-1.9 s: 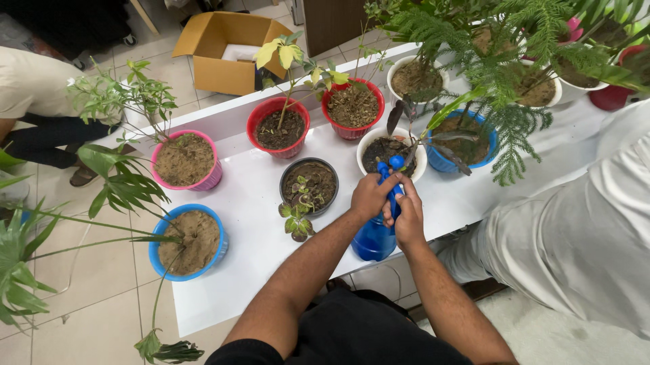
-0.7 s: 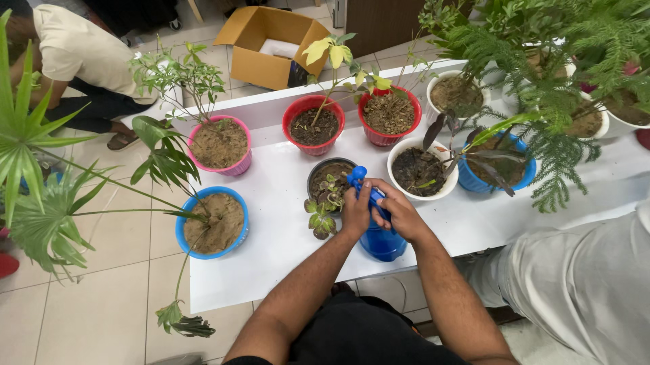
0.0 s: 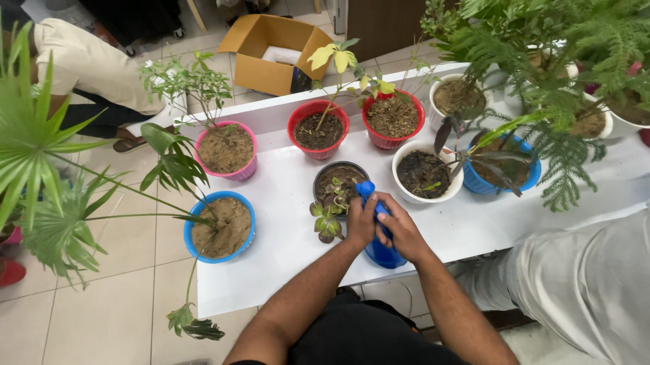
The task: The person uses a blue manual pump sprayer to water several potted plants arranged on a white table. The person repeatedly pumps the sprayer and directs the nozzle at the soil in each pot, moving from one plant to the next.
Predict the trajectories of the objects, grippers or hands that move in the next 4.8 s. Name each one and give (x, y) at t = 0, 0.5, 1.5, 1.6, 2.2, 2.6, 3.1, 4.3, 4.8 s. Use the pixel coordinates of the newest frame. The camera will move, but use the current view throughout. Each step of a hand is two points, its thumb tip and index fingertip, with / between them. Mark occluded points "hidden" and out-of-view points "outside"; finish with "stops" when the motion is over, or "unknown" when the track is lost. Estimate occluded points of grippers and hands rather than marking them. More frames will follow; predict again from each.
blue pump sprayer bottle: (381, 233) (329, 254) (271, 216) (272, 211) (281, 211) (277, 213) (274, 215) (279, 216) (279, 218)
left hand: (374, 198)/(375, 203) (331, 223)/(331, 232) (259, 175)/(267, 187) (258, 171)/(267, 185) (263, 170)/(272, 184) (265, 178)/(273, 186) (277, 195)/(275, 185) stops
right hand: (381, 215)/(370, 198) (328, 246)/(325, 221) (264, 196)/(249, 179) (268, 192)/(252, 177) (274, 184)/(258, 173) (270, 196)/(256, 180) (278, 186)/(265, 178) (282, 203)/(262, 179) (281, 209)/(263, 181)

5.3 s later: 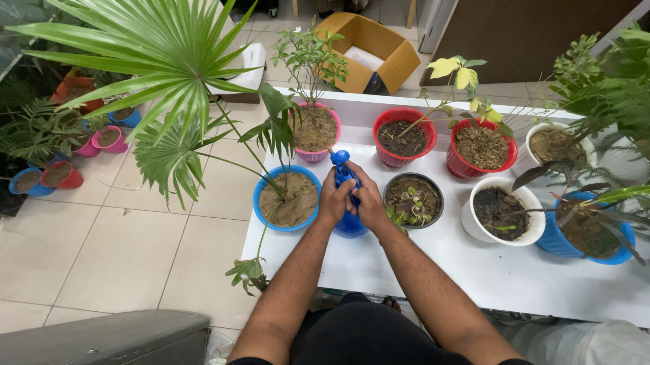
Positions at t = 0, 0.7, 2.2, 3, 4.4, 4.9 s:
blue pump sprayer bottle: (347, 202) (357, 202) (356, 202) (350, 215) (350, 215) (349, 190)
left hand: (352, 180)/(351, 175) (373, 182)/(380, 174) (374, 187)/(379, 179) (331, 185)/(336, 187) (334, 185)/(334, 184) (352, 166)/(348, 158)
right hand: (356, 192)/(344, 162) (372, 195)/(382, 168) (364, 200)/(379, 172) (346, 198)/(322, 179) (349, 196)/(324, 180) (359, 167)/(343, 151)

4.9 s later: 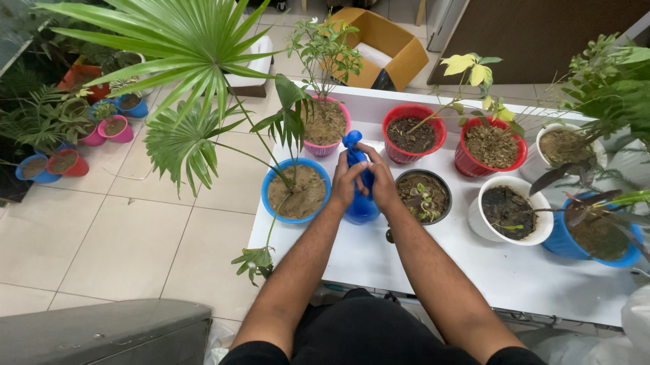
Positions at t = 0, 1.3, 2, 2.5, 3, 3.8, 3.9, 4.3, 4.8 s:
left hand: (362, 162)/(358, 154) (358, 164)/(347, 149) (382, 178)/(398, 165) (384, 180)/(399, 166) (385, 180)/(397, 166) (351, 175)/(350, 156) (348, 174)/(347, 155) (344, 175)/(345, 158) (350, 180)/(350, 163)
right hand: (370, 164)/(354, 147) (364, 160)/(351, 143) (391, 178)/(402, 161) (391, 177)/(402, 162) (389, 176)/(402, 162) (362, 164)/(349, 144) (359, 164)/(346, 143) (356, 166)/(340, 146) (361, 173)/(346, 152)

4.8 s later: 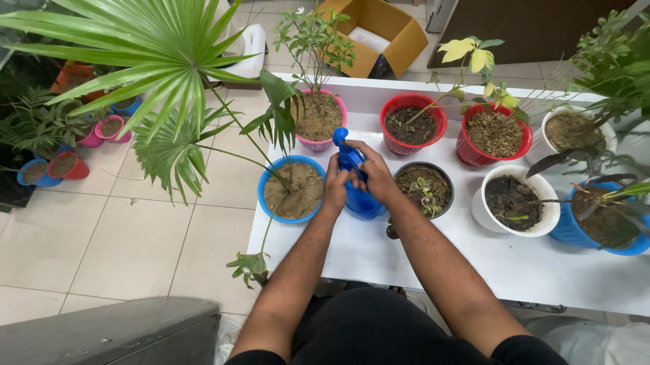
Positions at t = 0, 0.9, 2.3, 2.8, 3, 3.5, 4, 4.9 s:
blue pump sprayer bottle: (357, 185) (352, 218) (371, 226) (394, 231) (392, 228) (391, 227) (380, 215) (373, 174)
left hand: (350, 172)/(349, 154) (343, 209)/(338, 195) (370, 217)/(372, 185) (397, 223)/(412, 199) (396, 216)/(415, 196) (398, 216)/(416, 195) (392, 200)/(391, 180) (386, 151)/(394, 140)
right hand: (361, 164)/(344, 143) (343, 202)/(318, 191) (379, 216)/(381, 182) (401, 236)/(423, 196) (400, 231)/(424, 194) (399, 228)/(425, 194) (396, 206)/(398, 177) (393, 154)/(406, 136)

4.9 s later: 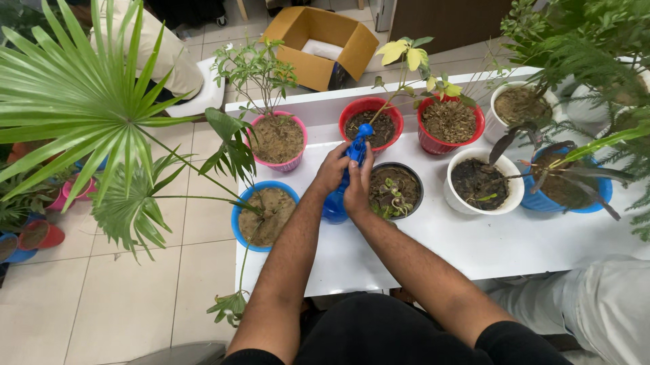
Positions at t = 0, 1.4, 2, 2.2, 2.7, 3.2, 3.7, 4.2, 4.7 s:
blue pump sprayer bottle: (343, 185) (331, 188) (327, 192) (327, 191) (325, 192) (328, 215) stops
left hand: (351, 160)/(357, 147) (319, 156)/(319, 159) (315, 164)/(311, 161) (311, 164)/(315, 163) (310, 164)/(317, 163) (314, 191)/(317, 190) (306, 202)/(314, 202) (308, 203)/(315, 205) (311, 203)/(318, 206)
right hand: (355, 163)/(365, 143) (327, 164)/(314, 152) (322, 173)/(306, 153) (320, 174)/(305, 154) (317, 173)/(303, 156) (320, 193)/(304, 195) (312, 210)/(294, 201) (315, 212)/(297, 202) (318, 211)/(302, 200)

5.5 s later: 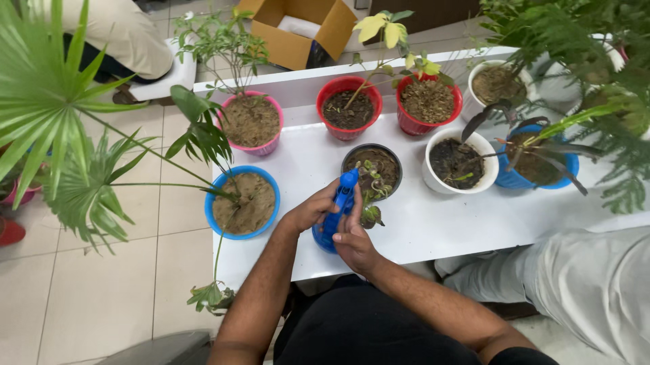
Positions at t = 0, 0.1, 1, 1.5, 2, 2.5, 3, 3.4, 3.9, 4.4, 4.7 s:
blue pump sprayer bottle: (334, 218) (336, 219) (336, 219) (337, 221) (302, 189) (300, 185) (301, 184) (300, 184) (306, 184) (318, 180) (320, 177)
left hand: (335, 210)/(352, 175) (338, 210)/(355, 177) (338, 208)/(351, 178) (338, 205)/(342, 194) (296, 158)/(299, 162) (285, 147)/(290, 153) (280, 147)/(288, 158) (280, 149)/(288, 157) (303, 149)/(307, 156) (320, 135)/(328, 157) (320, 129)/(332, 153)
right hand: (336, 236)/(356, 185) (341, 233)/(358, 183) (344, 228)/(357, 180) (349, 209)/(336, 187) (302, 174)/(290, 155) (294, 159)/(281, 145) (290, 156)/(277, 149) (295, 161)/(279, 147) (311, 164)/(306, 149) (325, 167)/(332, 146) (326, 165)/(336, 141)

